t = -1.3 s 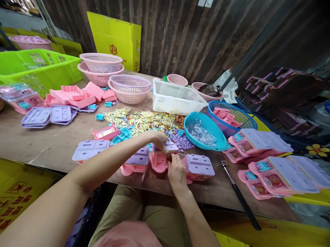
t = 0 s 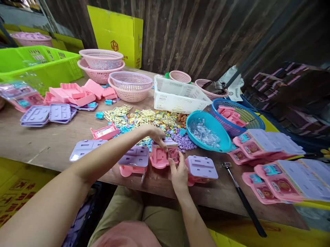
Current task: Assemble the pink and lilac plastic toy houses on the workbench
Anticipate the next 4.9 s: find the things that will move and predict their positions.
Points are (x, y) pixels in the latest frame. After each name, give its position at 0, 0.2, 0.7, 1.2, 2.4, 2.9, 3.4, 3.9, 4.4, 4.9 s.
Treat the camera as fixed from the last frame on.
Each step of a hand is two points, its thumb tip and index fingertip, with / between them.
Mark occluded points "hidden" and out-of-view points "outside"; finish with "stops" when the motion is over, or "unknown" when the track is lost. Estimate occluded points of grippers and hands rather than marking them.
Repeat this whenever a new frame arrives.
pink toy house with lilac roof: (135, 161) (135, 161) (135, 161) (135, 161) (135, 159) (134, 156) (135, 155) (137, 156) (138, 155) (135, 162)
pink toy house with lilac roof: (164, 154) (164, 155) (164, 158) (168, 164) (172, 160) stops
small brown plastic piece: hidden hidden hidden hidden (148, 164) (144, 160) (140, 156) hidden hidden hidden
left hand: (167, 154)/(160, 146) (166, 154)/(160, 146) (167, 156)/(160, 148) (173, 156)/(177, 151) (135, 161)/(144, 144) (137, 155)/(143, 141) (135, 154)/(143, 142) (141, 155)/(140, 142) (142, 159)/(140, 144) (118, 141)/(138, 144)
right hand: (170, 157)/(176, 151) (170, 158)/(175, 151) (169, 161)/(173, 154) (177, 179)/(186, 167) (144, 166)/(147, 160) (140, 157)/(142, 157) (146, 162)/(148, 152) (140, 160)/(151, 147) (141, 161)/(151, 151) (131, 180)/(134, 167)

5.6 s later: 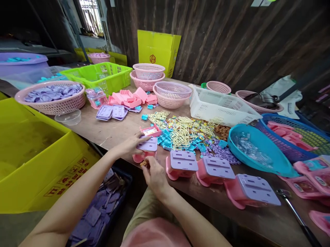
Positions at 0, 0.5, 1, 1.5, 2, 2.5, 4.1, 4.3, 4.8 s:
pink toy house with lilac roof: (146, 148) (143, 147) (144, 146) (145, 144) (145, 150) (159, 153) stops
small brown plastic piece: (145, 163) (146, 154) (147, 146) (152, 145) hidden hidden hidden hidden hidden
left hand: (143, 152)/(151, 137) (147, 143)/(152, 134) (148, 141)/(152, 134) (148, 145)/(149, 133) (145, 154)/(151, 140) (160, 165)/(165, 144) (193, 156)/(196, 158) (195, 157)/(195, 159) (190, 160)/(194, 162)
right hand: (146, 165)/(143, 161) (150, 150)/(146, 145) (156, 147)/(157, 139) (149, 148)/(154, 140) (147, 164)/(157, 147) (198, 168)/(201, 155) (213, 158)/(216, 156) (224, 157)/(229, 157) (246, 163)/(253, 170)

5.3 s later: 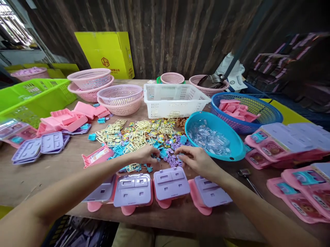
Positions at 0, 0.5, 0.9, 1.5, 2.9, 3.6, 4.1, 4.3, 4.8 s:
handful of small blue plastic parts: (154, 156) (131, 145) (119, 183) (120, 194) hidden hidden hidden hidden hidden
small blue plastic part: hidden hidden hidden hidden (214, 207) (206, 201) (209, 207) stops
left hand: (157, 162)/(156, 162) (137, 139)/(131, 147) (128, 171)/(126, 171) (130, 182)/(135, 177) (202, 184)/(204, 179) (210, 199)/(197, 187) (211, 199)/(193, 180) stops
right hand: (179, 157)/(175, 157) (156, 168)/(153, 170) (152, 168)/(154, 170) (148, 171)/(151, 169) (213, 207)/(207, 207) (208, 206)/(200, 206) (211, 210)/(203, 208) stops

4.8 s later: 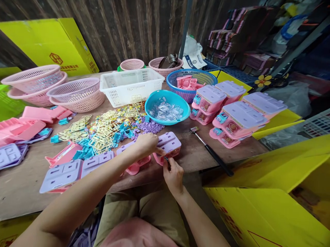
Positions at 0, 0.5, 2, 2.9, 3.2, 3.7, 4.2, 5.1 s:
pink toy house with lilac roof: (134, 158) (134, 158) (134, 158) (134, 152) stops
left hand: (167, 152)/(154, 145) (165, 153)/(155, 144) (139, 164)/(145, 166) (127, 153)/(123, 145) (133, 154)/(123, 150) (132, 155)/(123, 150) stops
right hand: (166, 159)/(164, 160) (165, 158)/(163, 159) (143, 180)/(137, 176) (137, 164)/(137, 169) (136, 165)/(136, 168) (134, 164)/(134, 168) (135, 164)/(134, 169) (137, 165)/(132, 169)

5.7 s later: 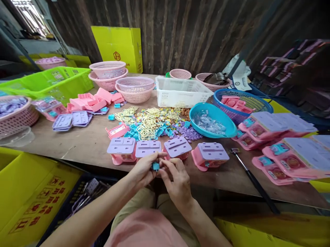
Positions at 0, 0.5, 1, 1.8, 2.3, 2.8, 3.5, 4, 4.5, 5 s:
handful of small blue plastic parts: (156, 166) (141, 177) hidden hidden hidden hidden (122, 160) (117, 164) (112, 168) hidden
left hand: (158, 151)/(165, 154) (142, 159)/(149, 163) (134, 162)/(139, 164) (145, 154)/(143, 147) (146, 155)/(143, 147) (146, 155)/(144, 146) (116, 138)/(137, 133) (105, 156)/(127, 144) (112, 165)/(114, 144) (119, 154)/(118, 143)
right hand: (163, 170)/(162, 163) (145, 176)/(139, 170) (145, 169)/(146, 172) (143, 162)/(145, 166) (144, 162)/(143, 163) (145, 160)/(144, 161) (125, 165)/(127, 155) (114, 168)/(113, 165) (114, 169)/(117, 162) (118, 165)/(119, 169)

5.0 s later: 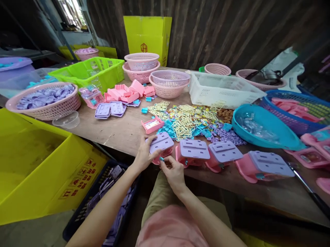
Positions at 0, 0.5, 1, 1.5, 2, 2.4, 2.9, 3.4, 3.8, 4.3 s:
small blue plastic part: (161, 159) (159, 159) (158, 158) (158, 158) (158, 158) (158, 159) (158, 155) (158, 151) (158, 148) (158, 148)
turquoise plastic toy piece: hidden hidden hidden hidden hidden hidden hidden hidden (232, 137) (285, 190)
left hand: (161, 149)/(158, 137) (155, 147)/(154, 138) (155, 147)/(154, 138) (155, 147)/(155, 138) (155, 147)/(155, 138) (156, 146)/(157, 138) (171, 154)/(176, 137) (179, 155)/(189, 139) (233, 151)/(237, 137) (287, 187)/(279, 193)
right hand: (160, 160)/(161, 165) (160, 158)/(158, 162) (159, 158)/(157, 162) (159, 158)/(154, 163) (158, 158)/(153, 162) (163, 160)/(161, 159) (208, 152)/(214, 141) (207, 124)/(205, 120) (234, 136)/(225, 128) (290, 198)/(287, 181)

